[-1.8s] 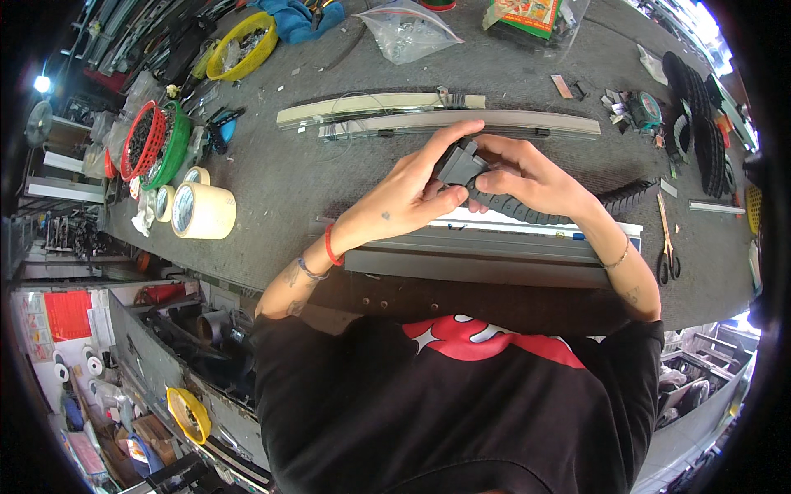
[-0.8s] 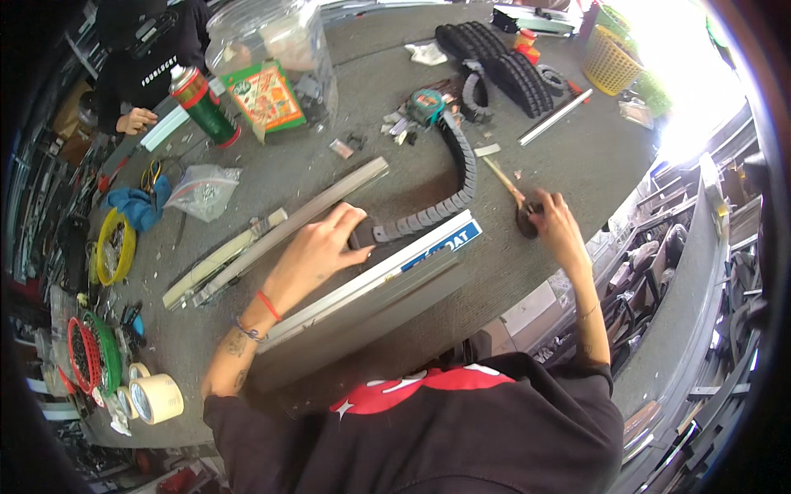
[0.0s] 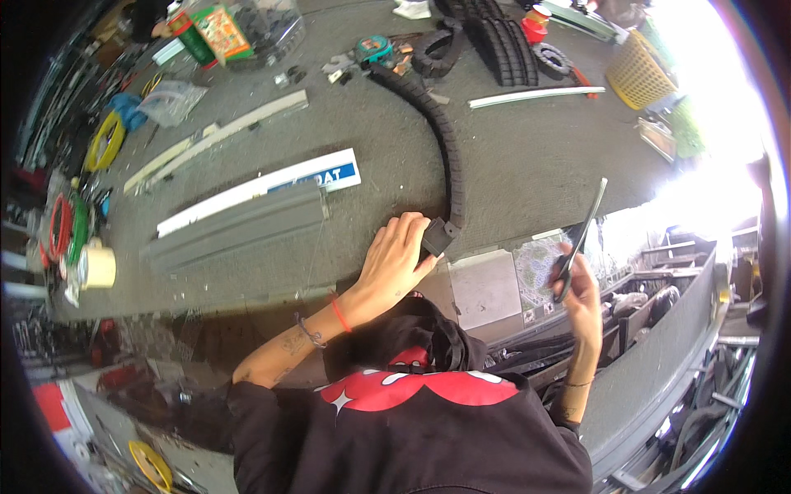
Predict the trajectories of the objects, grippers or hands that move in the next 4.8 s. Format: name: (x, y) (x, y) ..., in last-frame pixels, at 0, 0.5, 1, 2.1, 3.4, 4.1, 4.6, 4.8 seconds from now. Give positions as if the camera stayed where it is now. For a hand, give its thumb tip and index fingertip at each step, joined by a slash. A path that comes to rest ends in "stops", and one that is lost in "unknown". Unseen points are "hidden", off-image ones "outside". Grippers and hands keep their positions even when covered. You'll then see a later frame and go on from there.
black plastic link chain with end block: (446, 136) (446, 134) (443, 130) (437, 111) (438, 120) (438, 120) (438, 113) (440, 113)
black-handled scissors: (581, 237) (512, 278) (622, 221) (496, 248) (504, 231) (476, 265) (548, 246) (486, 249)
left hand: (437, 254)/(424, 219) (445, 253)/(421, 228) (448, 249)/(420, 225) (452, 235)/(423, 215) (445, 234)/(406, 201) (491, 276)/(491, 267) (445, 233)/(418, 207) (442, 233)/(418, 208)
right hand: (553, 279)/(563, 241) (508, 293)/(494, 269) (569, 243)/(582, 204) (522, 285)/(519, 245) (514, 271)/(525, 229) (474, 316)/(479, 276) (555, 257)/(537, 222) (514, 270)/(503, 249)

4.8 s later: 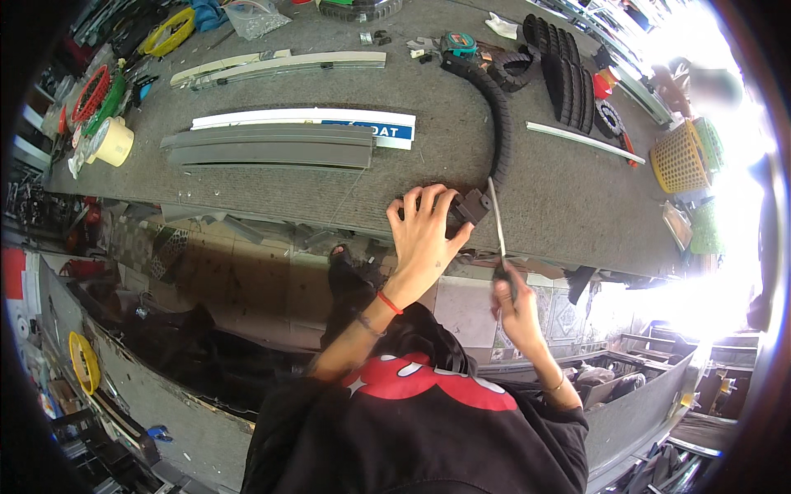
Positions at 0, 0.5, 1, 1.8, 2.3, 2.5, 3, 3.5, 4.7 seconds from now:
black-handled scissors: (503, 253) (638, 286) (577, 240) (563, 205) (563, 205) (563, 205) (568, 197) (575, 210) (494, 221)
left hand: (465, 227)/(452, 196) (468, 225)/(452, 195) (468, 225)/(451, 194) (453, 210)/(452, 175) (445, 213)/(450, 177) (454, 213)/(454, 176) (416, 195)/(409, 159) (127, 146)/(113, 144) (443, 210)/(426, 149)
right hand: (522, 282)/(515, 263) (619, 293)/(626, 256) (575, 272)/(565, 254) (513, 212)/(519, 170) (482, 199)/(476, 176) (490, 204)/(482, 170) (561, 213)/(574, 189) (573, 223)/(590, 207) (495, 276)/(486, 271)

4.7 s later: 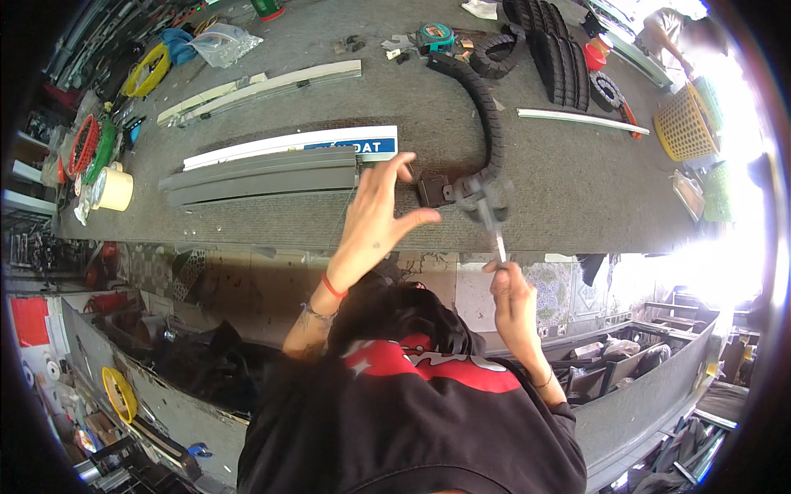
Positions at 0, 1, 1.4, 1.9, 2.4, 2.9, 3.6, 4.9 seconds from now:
black plastic link chain with end block: (493, 133) (499, 133) (499, 134) (501, 135) (494, 101) (524, 124) (525, 144) (499, 130)
black-handled scissors: (491, 222) (476, 231) (552, 234) (508, 237) hidden hidden (536, 156) (536, 156)
left hand: (437, 219)/(412, 159) (441, 217)/(428, 180) (439, 219)/(430, 184) (434, 225)/(434, 186) (443, 198)/(431, 159) (431, 194)/(415, 160) (404, 215)/(399, 181) (406, 219)/(396, 188)
right hand: (498, 276)/(489, 272) (489, 282)/(488, 293) (532, 281)/(526, 278) (508, 283)/(506, 278) (493, 192)/(489, 133) (456, 196)/(443, 169) (451, 201)/(431, 188) (445, 199)/(433, 189)

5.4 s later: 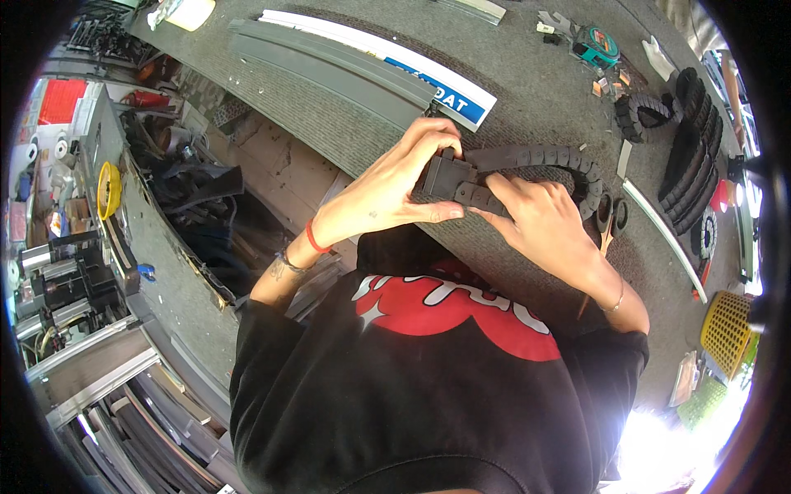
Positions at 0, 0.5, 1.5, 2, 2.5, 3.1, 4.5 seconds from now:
black plastic link chain with end block: (591, 185) (591, 204) (596, 203) (598, 180) (605, 160) (594, 283) (598, 286)
left hand: (460, 217)/(461, 151) (467, 206)/(483, 178) (486, 210)/(492, 186) (476, 211)/(482, 170) (457, 266)/(473, 187) (502, 224)/(510, 150) (562, 285)/(579, 118)
right hand: (479, 215)/(493, 188) (474, 259)/(507, 239) (497, 262)/(492, 231) (495, 252)/(489, 213) (523, 268)/(546, 205) (540, 275)/(572, 239) (551, 278)/(588, 253)

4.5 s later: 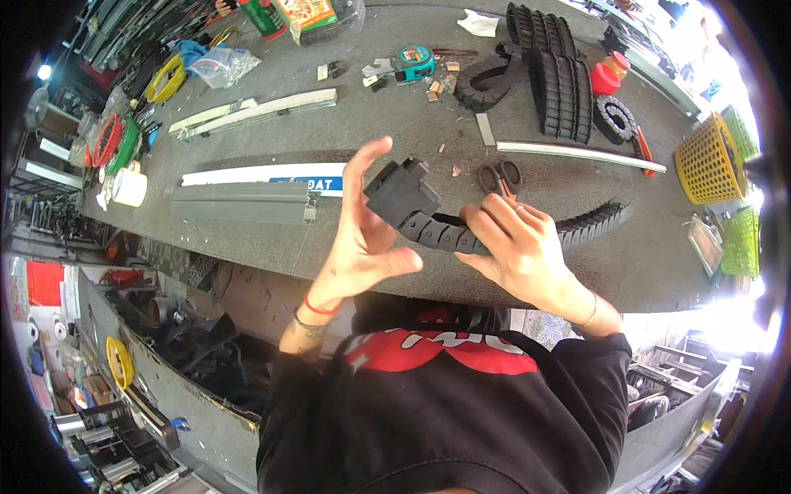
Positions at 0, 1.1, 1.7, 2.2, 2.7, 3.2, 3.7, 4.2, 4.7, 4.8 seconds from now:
black plastic link chain with end block: (507, 241) (427, 254) (477, 170) (469, 178) (456, 180) (402, 256) (407, 222) (411, 206) (400, 207) (404, 227)
left hand: (417, 258)/(377, 140) (495, 169)/(494, 93) (492, 178)/(494, 114) (486, 183)/(482, 117) (461, 190)/(470, 142) (434, 174)/(451, 143) (445, 162)/(438, 139) (435, 175)/(436, 150) (417, 165)/(421, 157) (408, 156)/(422, 143)
right hand: (465, 263)/(472, 222) (534, 111)/(500, 80) (521, 128)/(485, 77) (510, 135)/(476, 77) (477, 153)/(453, 113) (453, 144)/(433, 114) (452, 171)/(449, 134) (456, 178)/(455, 147) (446, 174)/(430, 136) (446, 172)/(427, 131)

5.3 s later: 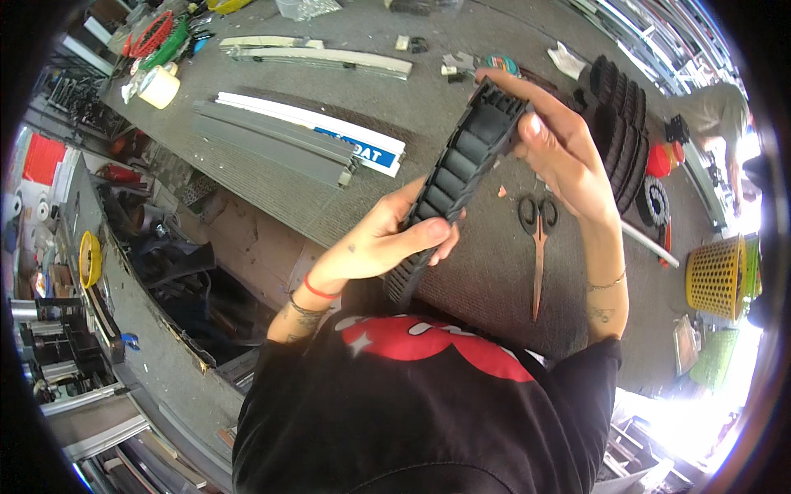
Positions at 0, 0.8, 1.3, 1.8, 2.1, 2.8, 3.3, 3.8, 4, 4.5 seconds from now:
black plastic link chain with end block: (442, 198) (447, 96) (501, 173) (583, 186) (480, 142) (490, 226) (519, 256) stops
thin gray cord: hidden hidden hidden hidden hidden (346, 195) (404, 241) (376, 280) (352, 268) (381, 254)
left hand: (449, 223)/(463, 204) (389, 41)/(393, 58) (333, 189)/(363, 139) (330, 185)/(352, 149) (327, 189)/(358, 148) (349, 214)/(344, 203) (416, 275)/(415, 273) (346, 236)/(356, 235) (253, 186)/(262, 193) (392, 347)/(407, 331)
right hand: (529, 106)/(490, 71) (499, 204)/(503, 167) (547, 275)/(544, 258) (582, 302)/(646, 271) (496, 190)/(568, 151) (447, 275)/(476, 255) (448, 301)/(462, 284) (380, 324)/(378, 305) (454, 347)/(447, 340) (440, 359)/(444, 354)

